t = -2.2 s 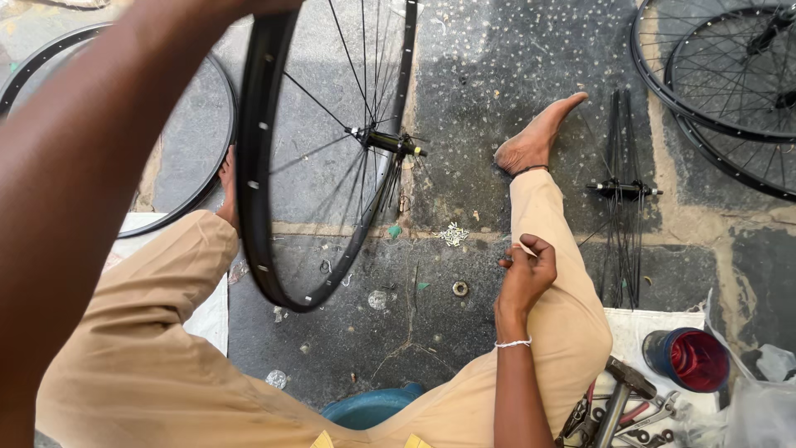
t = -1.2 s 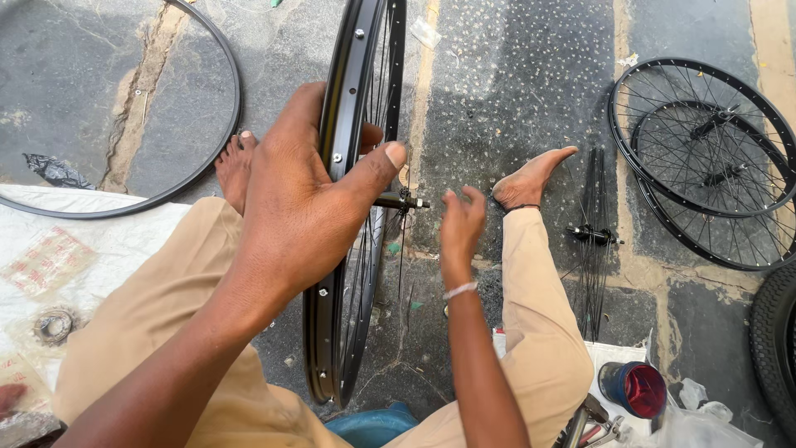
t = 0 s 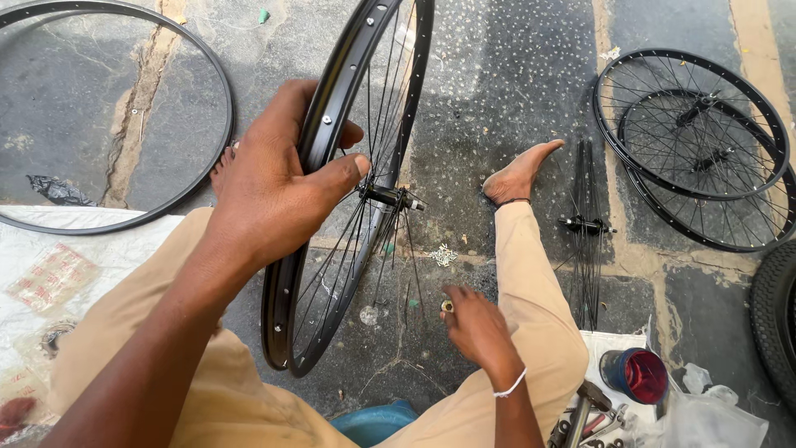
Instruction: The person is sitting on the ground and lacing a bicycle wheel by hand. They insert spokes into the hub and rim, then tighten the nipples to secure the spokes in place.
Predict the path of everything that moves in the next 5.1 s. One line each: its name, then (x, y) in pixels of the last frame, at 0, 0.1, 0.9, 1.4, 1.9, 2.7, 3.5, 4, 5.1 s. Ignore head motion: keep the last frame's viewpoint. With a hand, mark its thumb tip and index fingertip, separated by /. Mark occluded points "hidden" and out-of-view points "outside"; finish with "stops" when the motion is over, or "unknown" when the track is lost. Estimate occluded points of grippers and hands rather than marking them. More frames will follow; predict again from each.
left hand: (362, 162)/(336, 103) (355, 166)/(334, 112) (357, 164)/(332, 104) (356, 161)/(331, 104) (358, 157)/(325, 88) (378, 166)/(347, 93) (374, 158)/(338, 91) (364, 172)/(327, 132) (377, 161)/(348, 112)
right hand: (445, 307)/(448, 284) (453, 270)/(462, 255) (418, 235)/(396, 221) (439, 122)/(454, 100) (382, 252)/(381, 241) (388, 200)/(386, 216) (383, 228)/(375, 231) (403, 235)/(401, 231) (389, 225)/(392, 211)

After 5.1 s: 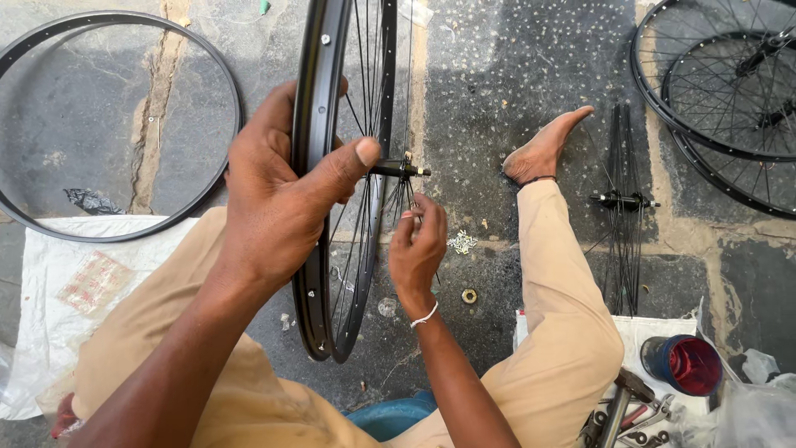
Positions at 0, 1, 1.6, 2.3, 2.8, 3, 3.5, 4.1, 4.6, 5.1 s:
black partly laced bicycle wheel: (350, 162) (332, 177) (330, 177) (335, 175) (336, 173) (340, 180) (345, 179) (326, 175) (341, 147) (342, 167)
left hand: (372, 149)/(343, 94) (377, 161)/(357, 106) (377, 154)/(352, 94) (368, 163)/(339, 110) (354, 160)/(322, 104) (349, 167)/(325, 114) (373, 212)/(346, 154) (374, 207)/(335, 155) (377, 234)/(353, 187) (384, 243)/(364, 202)
right hand: (412, 210)/(415, 195) (431, 138)/(409, 144) (396, 223)/(399, 214) (397, 200)/(398, 211) (382, 234)/(382, 220) (391, 162)/(387, 156) (373, 186)/(373, 178) (485, 254)/(487, 248) (452, 234)/(457, 234) (447, 219)/(457, 213)

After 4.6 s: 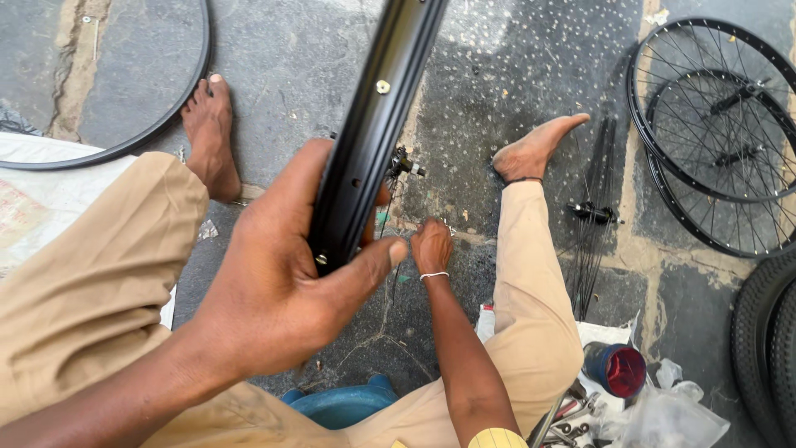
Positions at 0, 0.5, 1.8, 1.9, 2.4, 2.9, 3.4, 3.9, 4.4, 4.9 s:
black partly laced bicycle wheel: (367, 143) (368, 168) (375, 166) (386, 158) (424, 154) (424, 158) (442, 167) (455, 172) (450, 165) (437, 161)
left hand: (396, 252)/(373, 192) (407, 266)/(386, 213) (323, 176)/(346, 205) (290, 149)/(296, 164) (296, 117)/(291, 164) (298, 124)/(291, 169) (336, 151)/(332, 133) (348, 163)/(346, 117) (355, 149)/(357, 103) (335, 145)/(340, 101)
right hand: (420, 227)/(425, 228) (421, 214)/(432, 208) (368, 180)/(342, 197) (366, 182)/(345, 199) (363, 173)/(360, 181) (365, 172)/(360, 184) (380, 165)/(339, 190) (354, 208)/(335, 175) (372, 154)/(325, 178) (354, 155)/(321, 175)

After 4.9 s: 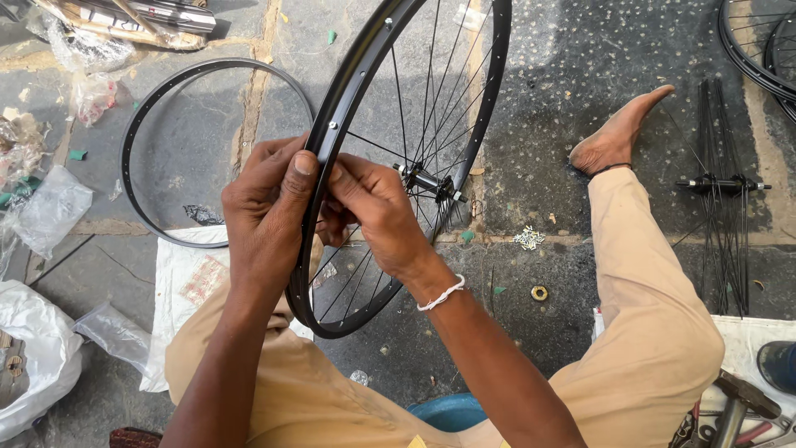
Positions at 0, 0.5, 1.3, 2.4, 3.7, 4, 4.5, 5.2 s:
black partly laced bicycle wheel: (402, 159) (388, 163) (389, 153) (396, 151) (361, 164) (381, 168) (404, 156) (403, 151)
left hand: (302, 162)/(317, 138) (307, 160)/(317, 132) (352, 211)/(328, 170) (443, 232)/(417, 221) (331, 178)/(330, 138) (338, 176)/(336, 136) (326, 178)/(337, 140) (325, 187)/(318, 145)
right hand: (338, 170)/(322, 190) (335, 206)/(324, 163) (568, 250)/(565, 245) (513, 209)/(512, 210) (385, 188)/(363, 171) (375, 173)/(351, 171) (364, 178)/(341, 173) (360, 210)/(347, 157)

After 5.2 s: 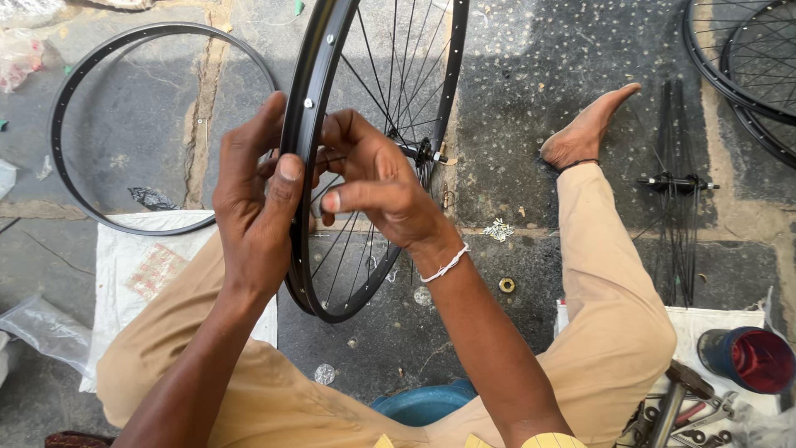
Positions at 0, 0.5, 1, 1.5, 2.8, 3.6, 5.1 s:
black partly laced bicycle wheel: (376, 139) (353, 144) (355, 139) (362, 146) (356, 146) (347, 143) (339, 145)
left hand: (289, 178)/(281, 129) (363, 173)/(317, 132) (366, 201)/(328, 127) (389, 203)/(349, 150) (382, 183)/(339, 134) (377, 196)/(339, 172) (400, 210)/(367, 176)
right hand: (328, 201)/(314, 142) (419, 221)/(412, 221) (396, 194)/(382, 160) (412, 170)/(416, 187) (415, 196)/(421, 195) (528, 230)/(535, 225) (349, 177)/(322, 120)

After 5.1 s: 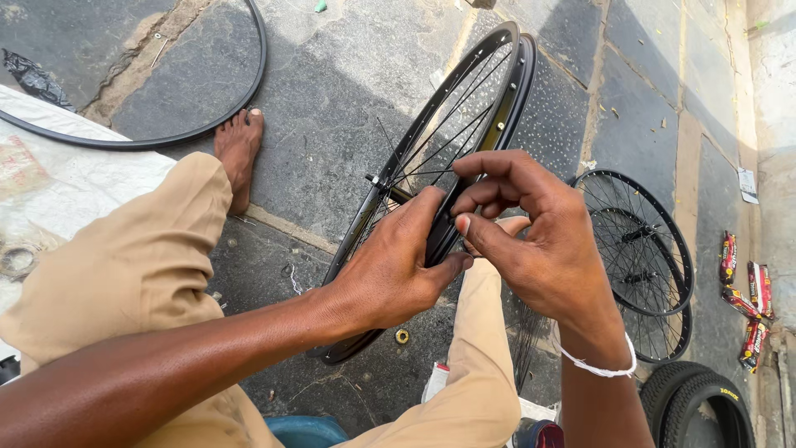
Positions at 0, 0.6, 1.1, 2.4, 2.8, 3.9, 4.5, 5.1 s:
black partly laced bicycle wheel: (435, 189) (440, 204) (473, 203) (478, 201) (488, 198) (432, 174) (465, 193) (479, 184)
left hand: (468, 263)/(445, 224) (459, 204)/(435, 226) (451, 196)/(449, 167) (438, 189)/(432, 168) (442, 233)/(416, 183) (408, 215)/(367, 194) (465, 248)/(439, 205) (492, 264)/(465, 241)
right hand: (461, 225)/(460, 171) (470, 216)/(458, 203) (416, 224)/(407, 200) (432, 196)/(406, 182) (424, 218)/(428, 202) (442, 295)/(440, 291) (404, 297)/(410, 301) (522, 246)/(521, 229)

